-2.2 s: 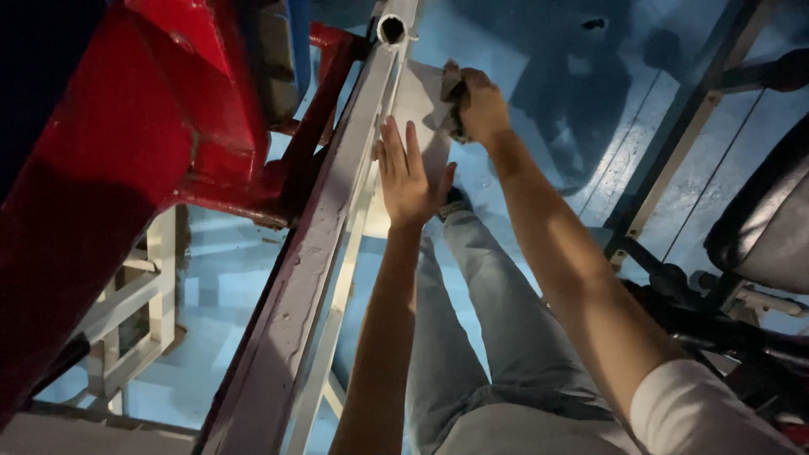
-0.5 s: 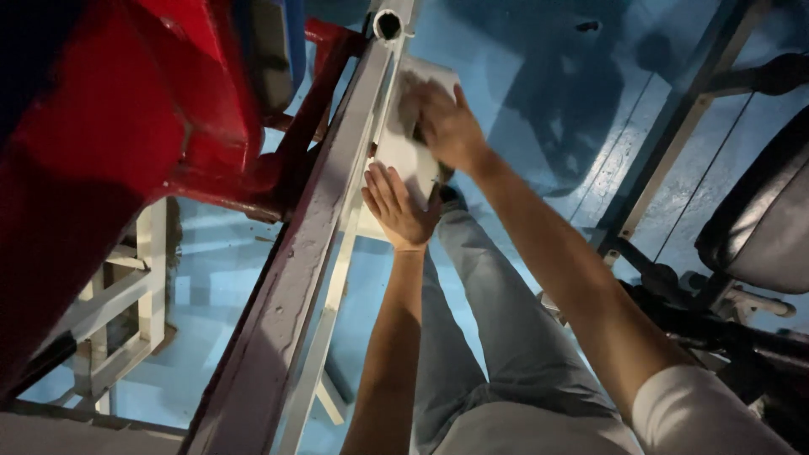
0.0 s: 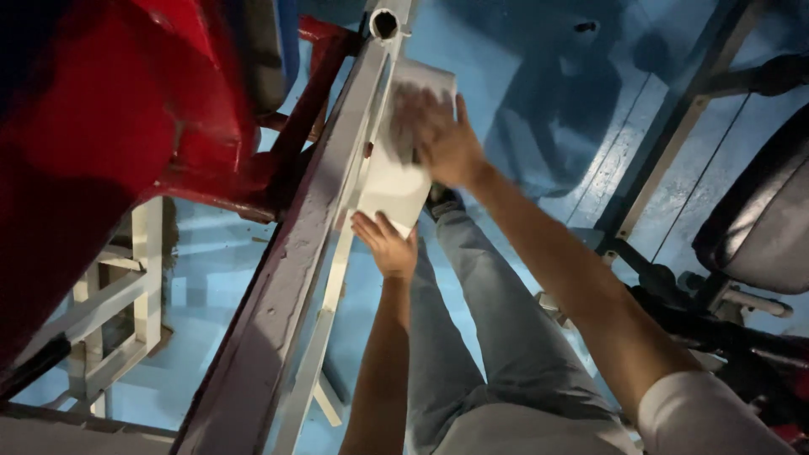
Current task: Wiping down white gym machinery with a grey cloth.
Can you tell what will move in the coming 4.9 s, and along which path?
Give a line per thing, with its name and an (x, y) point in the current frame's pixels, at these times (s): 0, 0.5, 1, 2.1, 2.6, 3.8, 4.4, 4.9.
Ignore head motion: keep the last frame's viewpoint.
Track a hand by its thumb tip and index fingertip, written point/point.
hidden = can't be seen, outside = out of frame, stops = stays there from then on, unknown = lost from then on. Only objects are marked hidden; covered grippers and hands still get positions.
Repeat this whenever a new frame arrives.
grey cloth: (407, 124) (391, 166) (390, 138) (405, 162) (389, 197) (422, 106) (413, 187) (416, 122)
white weight wheel: (404, 149) (399, 166) (393, 174) (406, 178) (403, 165) (411, 157) (419, 158) (408, 172)
left hand: (419, 219)/(379, 211) (410, 205)/(376, 192) (427, 213)/(385, 194) (431, 233)/(406, 214) (423, 240)/(395, 224) (426, 224)/(388, 204) (441, 232)/(415, 202) (439, 212)/(405, 190)
right hand: (413, 138)/(403, 102) (397, 178)/(382, 144) (396, 138)/(387, 109) (418, 179)/(410, 150) (395, 198)/(381, 165) (429, 112)/(430, 74) (411, 189)/(404, 162) (427, 129)/(420, 99)

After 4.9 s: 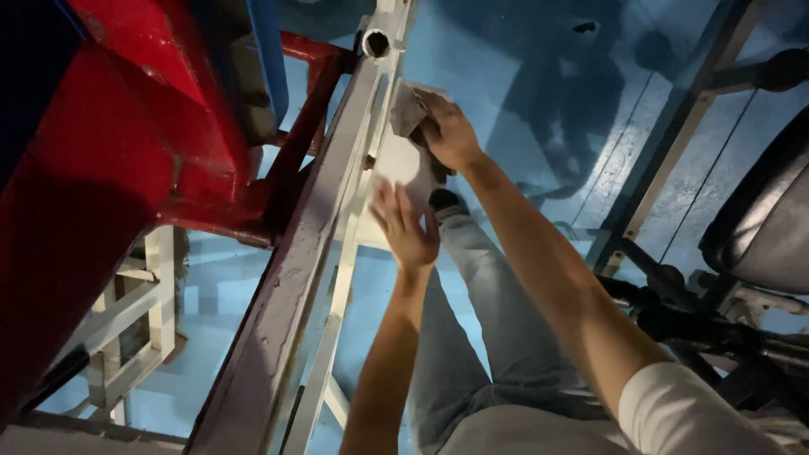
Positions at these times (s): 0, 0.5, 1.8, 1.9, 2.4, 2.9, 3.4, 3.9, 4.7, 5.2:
grey cloth: (410, 114) (413, 170) (397, 134) (391, 160) (413, 93) (405, 138) (413, 129) (406, 119) (422, 96) (415, 93)
white weight wheel: (402, 164) (414, 159) (406, 141) (408, 139) (403, 147) (397, 170) (407, 167) (402, 160) (417, 129) (411, 126)
left hand: (434, 205)/(399, 183) (434, 191)/(394, 168) (422, 218)/(388, 203) (422, 218)/(388, 203) (422, 221)/(388, 205) (408, 170)/(398, 147) (435, 219)/(390, 199) (435, 198)/(389, 180) (441, 207)/(383, 185) (438, 160)/(395, 125)
right hand: (422, 121)/(413, 90) (416, 190)/(408, 149) (399, 146)/(394, 114) (398, 157)/(383, 125) (423, 109)/(422, 77) (413, 147)/(406, 123) (421, 142)/(411, 107) (409, 131)/(404, 99) (423, 117)/(420, 80) (418, 116)/(415, 70)

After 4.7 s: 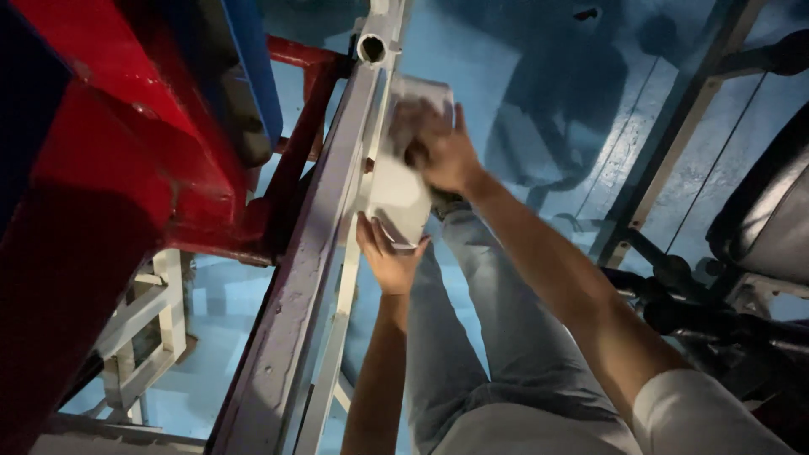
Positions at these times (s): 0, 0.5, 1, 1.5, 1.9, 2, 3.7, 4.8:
grey cloth: (408, 133) (402, 130) (401, 185) (400, 158) (407, 132) (407, 121) (403, 123) (406, 137)
left hand: (433, 236)/(375, 218) (428, 191)/(384, 161) (427, 223)/(376, 196) (440, 216)/(382, 196) (439, 218)/(379, 191) (429, 224)/(374, 203) (434, 210)/(378, 187) (416, 168)/(396, 144)
right hand: (410, 152)/(405, 118) (406, 151)/(400, 109) (404, 191)/(392, 162) (401, 173)/(393, 134) (427, 122)/(403, 116) (416, 136)/(403, 97) (404, 117)/(398, 90) (400, 150)/(402, 122)

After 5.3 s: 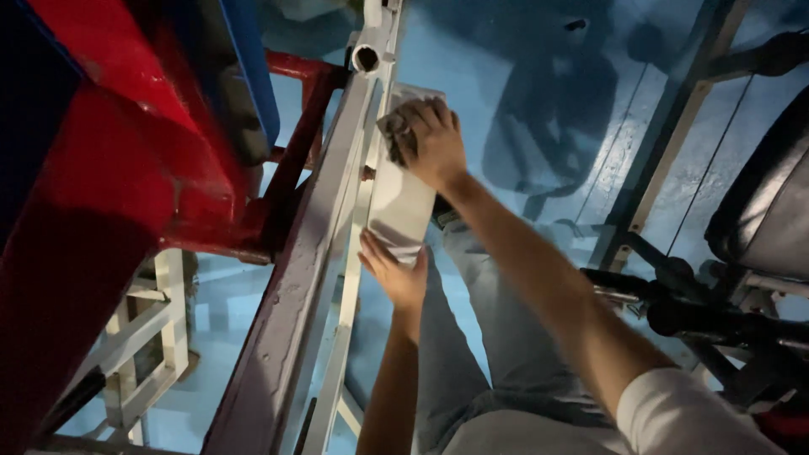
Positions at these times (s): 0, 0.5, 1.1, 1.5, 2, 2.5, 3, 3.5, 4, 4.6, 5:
grey cloth: (399, 134) (413, 148) (421, 119) (425, 104) (415, 143) (412, 142) (421, 110) (416, 143) (414, 155) (409, 127) (418, 150)
white weight wheel: (404, 172) (411, 190) (422, 155) (425, 146) (423, 140) (429, 134) (422, 158) (424, 167) (422, 163) (426, 155) (428, 165)
left hand: (423, 245)/(368, 231) (454, 202)/(394, 180) (442, 223)/(385, 210) (434, 148)/(405, 126) (447, 163)/(403, 140) (449, 195)/(401, 178) (458, 191)/(403, 155) (459, 210)/(403, 195) (445, 232)/(390, 213) (445, 227)/(392, 205) (462, 214)/(402, 189)
right hand: (391, 143)/(399, 120) (405, 151)/(416, 131) (419, 132)/(422, 105) (419, 117)/(425, 93) (417, 149)/(420, 132) (408, 155)/(408, 126) (416, 115)/(428, 103) (412, 156)/(418, 124) (411, 162)/(409, 128) (404, 143)/(411, 113) (452, 137)/(438, 121)

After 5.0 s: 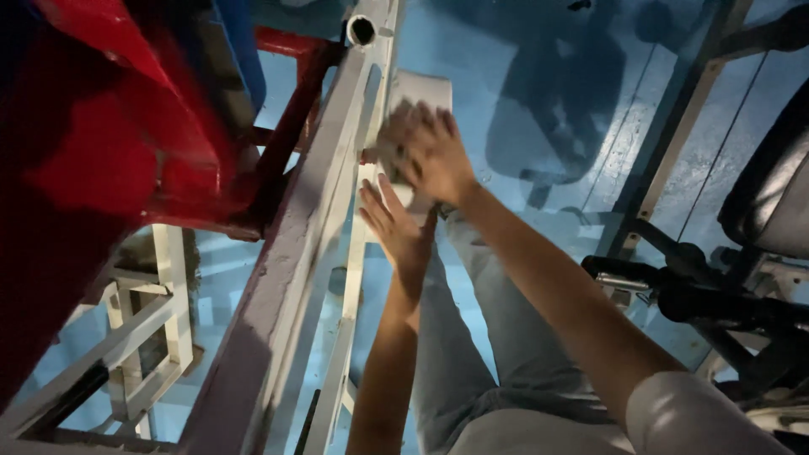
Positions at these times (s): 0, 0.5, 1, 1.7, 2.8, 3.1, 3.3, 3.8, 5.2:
grey cloth: (397, 142) (400, 119) (411, 95) (395, 135) (408, 158) (418, 179) (391, 195) (397, 170) (370, 192)
white weight wheel: (407, 158) (410, 160) (417, 148) (404, 161) (392, 213) (386, 201) (385, 171) (387, 224) (364, 197)
left hand: (440, 208)/(381, 180) (443, 197)/(389, 166) (460, 177)/(404, 138) (426, 196)/(411, 175) (424, 190)/(411, 165) (408, 203)/(394, 180) (393, 244)/(378, 226) (416, 190)/(394, 174) (387, 266)/(363, 240)
right hand: (430, 131)/(416, 113) (401, 127)/(404, 93) (412, 105)/(416, 74) (395, 156)/(402, 130) (420, 158)/(418, 142) (421, 193)/(421, 171) (386, 228)/(374, 202) (406, 178)/(401, 167) (364, 217)/(351, 196)

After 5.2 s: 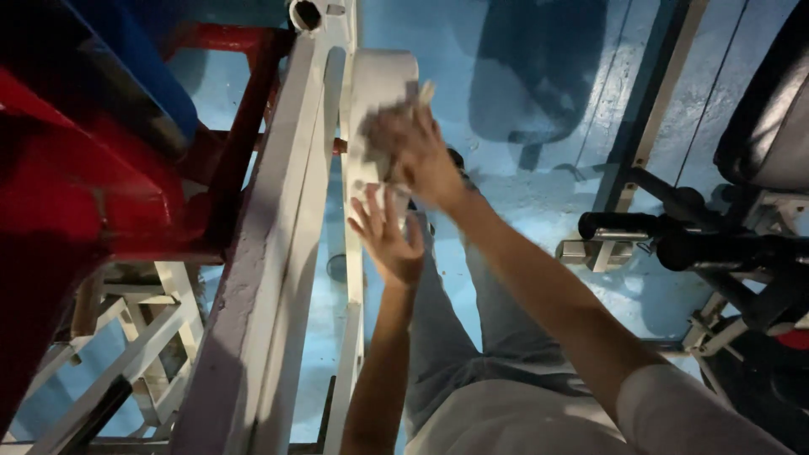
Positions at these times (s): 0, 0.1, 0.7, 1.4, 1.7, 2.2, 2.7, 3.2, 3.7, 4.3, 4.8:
grey cloth: (389, 133) (385, 100) (397, 156) (423, 130) (385, 191) (386, 169) (388, 214) (379, 207) (396, 220) (376, 191) (377, 241)
white weight wheel: (382, 143) (379, 153) (380, 175) (386, 200) (374, 222) (376, 221) (366, 236) (372, 239) (374, 256) (374, 244) (369, 251)
left hand: (414, 214)/(387, 187) (421, 199)/(393, 171) (417, 235)/(395, 207) (428, 191)/(402, 143) (398, 261)/(367, 240) (400, 231)/(376, 211) (360, 266)/(348, 241) (398, 282)/(368, 266) (361, 216)/(341, 190) (398, 313)/(379, 294) (398, 280)/(384, 274)
right hand: (386, 163)/(370, 137) (380, 115)/(380, 90) (400, 190)/(390, 181) (404, 140)/(401, 120) (385, 238)/(361, 209) (375, 190)/(363, 174) (371, 271)/(355, 256) (366, 234)/(352, 212) (387, 255)/(383, 253) (368, 212)/(356, 197) (382, 272)/(368, 247)

